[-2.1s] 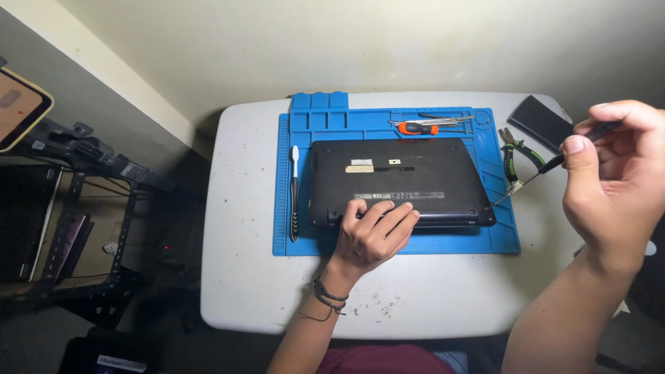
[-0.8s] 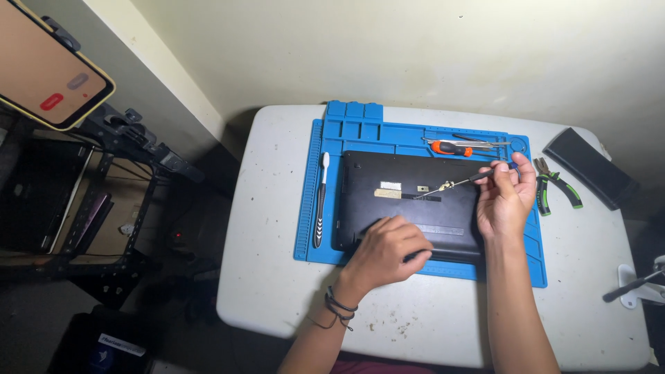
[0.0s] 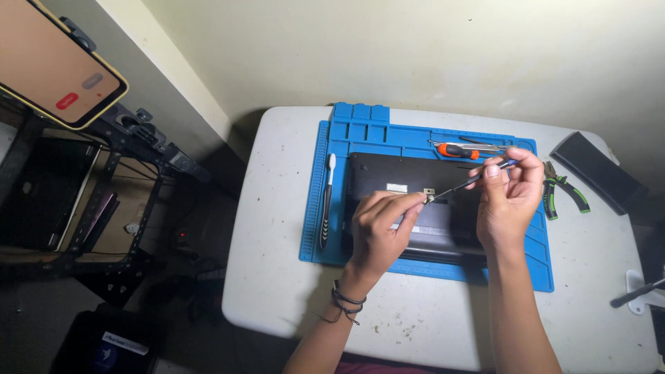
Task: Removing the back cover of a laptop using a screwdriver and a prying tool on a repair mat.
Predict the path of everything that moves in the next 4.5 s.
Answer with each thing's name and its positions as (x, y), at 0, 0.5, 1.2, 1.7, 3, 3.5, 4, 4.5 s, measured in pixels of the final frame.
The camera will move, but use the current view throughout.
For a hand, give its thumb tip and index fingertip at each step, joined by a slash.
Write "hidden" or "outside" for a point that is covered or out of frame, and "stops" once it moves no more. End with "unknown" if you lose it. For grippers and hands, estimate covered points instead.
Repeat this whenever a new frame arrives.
black laptop: (426, 210) (426, 210) (426, 210) (423, 208) (448, 204) (445, 209) stops
black-handled screwdriver: (457, 187) (461, 192) (476, 202) (514, 215) (520, 248) stops
left hand: (417, 203)/(422, 197) (424, 209)/(420, 193) (421, 197)/(423, 180) (384, 184)/(354, 156) (359, 191)/(343, 168) (363, 194)/(345, 180) stops
right hand: (491, 167)/(510, 156) (499, 169)/(522, 157) (499, 209)/(487, 214) (517, 227)/(523, 238) (546, 208)/(591, 195) (521, 204)/(557, 198) (453, 204)/(489, 196) (421, 195)/(445, 195)

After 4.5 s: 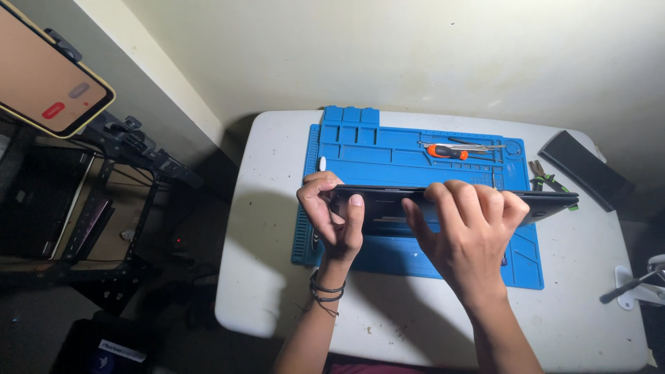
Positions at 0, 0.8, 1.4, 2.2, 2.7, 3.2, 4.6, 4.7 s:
black laptop: (428, 210) (444, 206) (442, 213) (445, 228) (434, 198) (423, 207) (413, 214) (413, 214)
left hand: (353, 199)/(333, 187) (351, 194)/(332, 184) (354, 200)/(342, 187) (362, 225)/(344, 216) (348, 185)/(350, 187) (357, 170)/(335, 143) (375, 194)/(351, 166) (375, 194)/(351, 166)
right hand: (407, 196)/(431, 195) (396, 210)/(399, 212) (580, 192)/(577, 195) (494, 170)/(490, 165) (580, 190)/(513, 178) (503, 171)/(499, 164) (476, 152)/(471, 145) (475, 149)/(472, 145)

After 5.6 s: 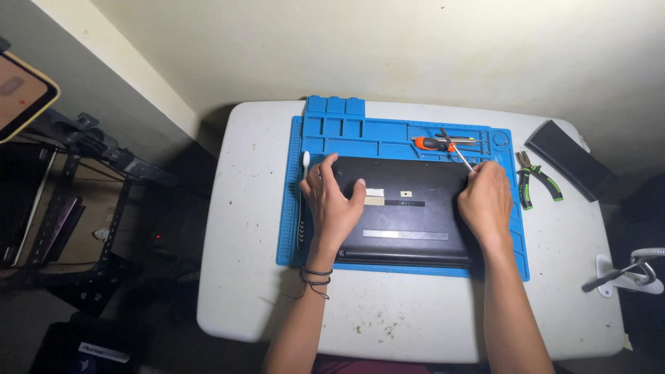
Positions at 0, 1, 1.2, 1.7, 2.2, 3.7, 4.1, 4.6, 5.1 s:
black laptop: (401, 212) (431, 215) (427, 219) (423, 221) (426, 220) (428, 222) (423, 226) stops
metal prying tool: (464, 161) (513, 178) (466, 192) (508, 199) (518, 201) (545, 198) (506, 213) stops
left hand: (360, 184)/(335, 155) (350, 199)/(334, 181) (350, 203)/(334, 185) (349, 209)/(333, 194) (349, 206)/(333, 191) (340, 209)/(332, 196) (339, 210)/(333, 203) (350, 217)/(353, 207) (350, 217)/(349, 208)
right hand: (476, 175)/(477, 175) (545, 197)/(521, 179) (488, 181)/(465, 188) (535, 185)/(494, 197) (559, 200)/(504, 205) (561, 203)/(527, 192) (479, 201)/(467, 210) (479, 195)/(467, 207) (487, 202)/(474, 209)

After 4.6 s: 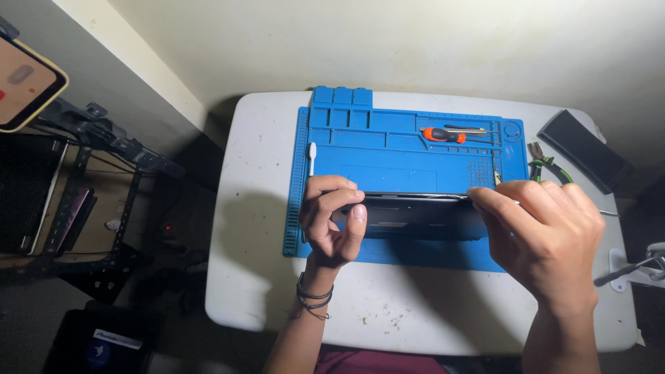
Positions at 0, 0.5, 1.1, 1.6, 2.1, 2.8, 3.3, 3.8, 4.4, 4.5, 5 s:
black laptop: (428, 216) (429, 214) (429, 219) (431, 219) (432, 216) (442, 214) (438, 215) (427, 214) stops
metal prying tool: (515, 203) (516, 205) (520, 209) (518, 209) (547, 203) (569, 214) (531, 207) (513, 206) (493, 225) (494, 225) (496, 218)
left hand: (356, 207)/(359, 197) (356, 206)/(355, 198) (362, 209)/(356, 204) (383, 213)/(372, 204) (385, 210)/(370, 200) (383, 203)/(370, 193) (385, 207)/(370, 195) (361, 208)/(340, 185) (376, 210)/(363, 197) (378, 211)/(369, 200) (397, 212)/(379, 199)
right hand: (489, 185)/(476, 197) (497, 192)/(483, 200) (478, 196)/(482, 207) (476, 196)/(487, 206) (515, 186)/(508, 192) (549, 196)/(544, 204) (491, 199)/(499, 202) (470, 199)/(477, 196) (447, 216)/(475, 206) (447, 216)/(473, 206) (446, 232)/(473, 204)

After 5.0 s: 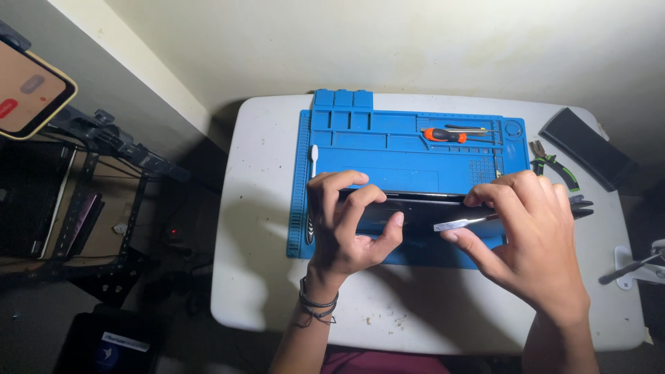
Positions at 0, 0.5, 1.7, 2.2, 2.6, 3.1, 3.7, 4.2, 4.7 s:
black laptop: (432, 215) (439, 218) (447, 214) stops
metal prying tool: (497, 216) (506, 205) (565, 211) (555, 208) (559, 209) (557, 211) (570, 227) (564, 230) (547, 219)
left hand: (397, 212)/(380, 199) (401, 212)/(379, 205) (399, 202)/(379, 194) (398, 203)/(380, 193) (399, 202)/(379, 192) (399, 203)/(379, 193) (407, 204)/(382, 198) (407, 202)/(383, 197) (412, 200)/(384, 193)
right hand: (446, 231)/(473, 203) (475, 203)/(467, 204) (531, 188)/(518, 199) (521, 187)/(507, 196) (515, 189)/(504, 192) (517, 189)/(504, 194) (554, 211)/(498, 202) (527, 198)/(496, 206) (513, 199)/(470, 196)

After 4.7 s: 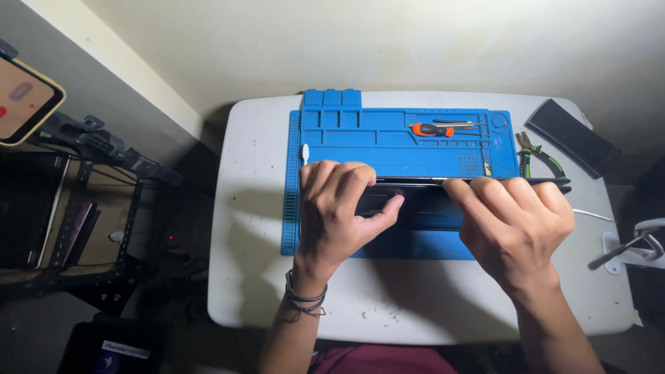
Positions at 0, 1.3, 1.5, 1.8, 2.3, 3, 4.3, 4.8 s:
black laptop: (428, 204) (442, 203) (438, 200) (435, 202) (430, 204) stops
metal prying tool: (525, 203) (432, 187) (431, 185) (452, 181) (560, 183) (601, 173) (613, 170) (615, 175)
left hand: (397, 191)/(369, 186) (322, 182)/(340, 178) (323, 177)/(342, 171) (322, 178)/(340, 177) (324, 180)/(340, 180) (328, 177)/(356, 181) (349, 185)/(367, 172) (361, 192)/(372, 176)
right hand: (492, 185)/(453, 185) (380, 185)/(367, 187) (375, 173)/(368, 182) (399, 179)/(382, 179) (527, 175)/(475, 183) (568, 188)/(520, 175) (563, 164)/(559, 177) (568, 169)/(568, 180)

